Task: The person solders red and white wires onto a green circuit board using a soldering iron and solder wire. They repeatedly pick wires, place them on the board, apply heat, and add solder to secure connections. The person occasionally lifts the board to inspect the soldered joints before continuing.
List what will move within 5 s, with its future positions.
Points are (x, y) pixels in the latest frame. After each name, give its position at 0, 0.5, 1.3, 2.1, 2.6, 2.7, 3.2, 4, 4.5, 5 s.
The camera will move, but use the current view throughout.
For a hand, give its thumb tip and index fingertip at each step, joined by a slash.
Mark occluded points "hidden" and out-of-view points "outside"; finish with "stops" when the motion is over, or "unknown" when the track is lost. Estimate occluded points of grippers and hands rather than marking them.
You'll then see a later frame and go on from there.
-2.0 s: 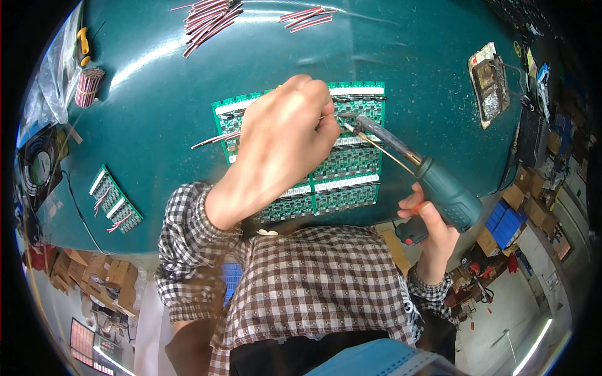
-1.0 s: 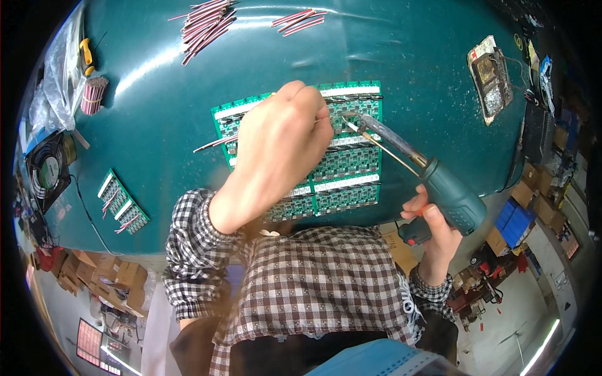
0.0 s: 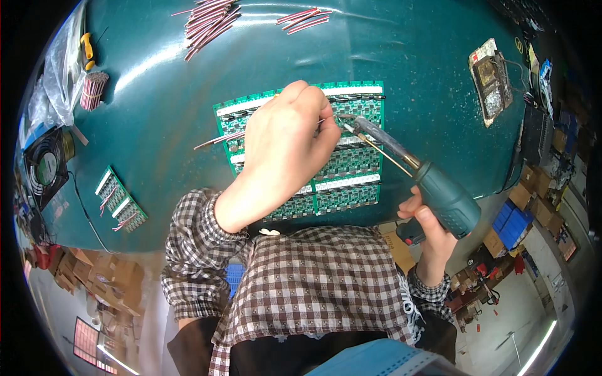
green soldering gun: (432, 184) (432, 185) (433, 186) (431, 186) (430, 186) (430, 186) (437, 188) (470, 171) stops
short red and white wire: hidden hidden hidden hidden hidden hidden hidden hidden (302, 34) (301, 54)
short red and white wire: hidden hidden hidden hidden hidden hidden hidden hidden (305, 33) (305, 57)
right hand: (418, 206)/(418, 185) (417, 206)/(418, 185) (414, 211)/(420, 187) (417, 209)/(418, 187) (410, 211)/(417, 189) (408, 212)/(416, 189) (418, 211)/(423, 189) (464, 193)/(452, 173) stops

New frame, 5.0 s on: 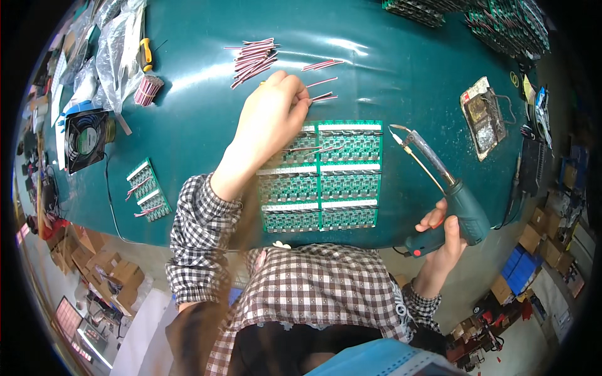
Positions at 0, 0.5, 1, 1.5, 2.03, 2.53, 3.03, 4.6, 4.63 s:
green soldering gun: (459, 196) (460, 198) (459, 198) (459, 202) (448, 204) (440, 207) (434, 206) stops
short red and white wire: (321, 96) (333, 95) (333, 97) (338, 133) (350, 145) (345, 146) stops
short red and white wire: (324, 99) (336, 95) (337, 95) (331, 92) stops
left hand: (305, 98)/(299, 95) (327, 88)/(323, 82) (327, 97)/(320, 92) (332, 131)/(328, 126) (342, 146)/(338, 143) (340, 145)/(338, 143) stops
right hand: (453, 217)/(442, 200) (453, 219)/(443, 201) (452, 219)/(443, 202) (452, 224)/(443, 205) (440, 226)/(433, 208) (427, 227)/(426, 210) (419, 224)/(422, 207) (412, 226)/(418, 209) (412, 226)/(418, 209)

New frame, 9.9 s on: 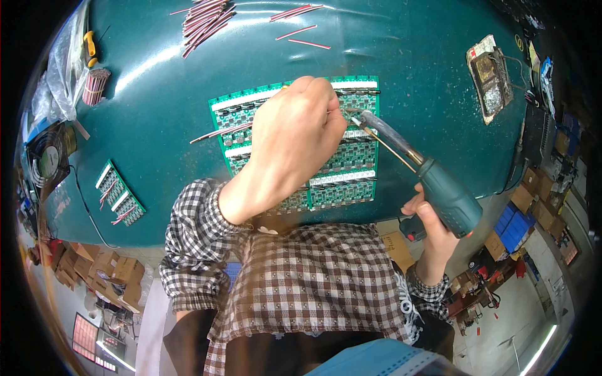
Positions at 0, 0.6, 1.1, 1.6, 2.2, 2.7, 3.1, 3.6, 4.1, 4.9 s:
green soldering gun: (435, 181) (441, 182) (437, 184) (434, 185) (432, 184) (431, 184) (439, 185) (464, 164) (463, 157) (454, 178)
left hand: (328, 112)/(325, 108) (328, 112)/(325, 107) (328, 113)/(325, 108) (330, 115)/(326, 109) (332, 114)/(326, 111) (332, 114)/(326, 110) (331, 116)/(326, 111) (323, 123)/(322, 117) (302, 121)/(304, 112) (366, 104)/(376, 107)
right hand: (415, 205)/(422, 186) (419, 206)/(426, 185) (417, 208)/(425, 185) (415, 208)/(422, 188) (416, 206)/(420, 185) (414, 207)/(419, 186) (422, 207)/(425, 187) (463, 184)/(444, 168) (466, 176)/(444, 162) (451, 210)/(428, 183)

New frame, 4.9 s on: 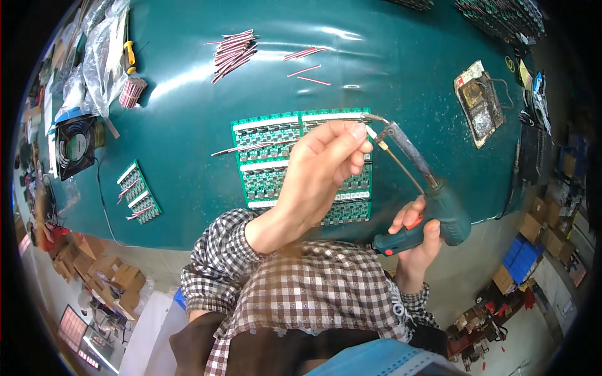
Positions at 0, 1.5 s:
green soldering gun: (439, 195) (460, 183)
left hand: (355, 129)/(364, 133) (291, 79)/(291, 72)
right hand: (437, 222)/(417, 201) (462, 207)/(440, 188)

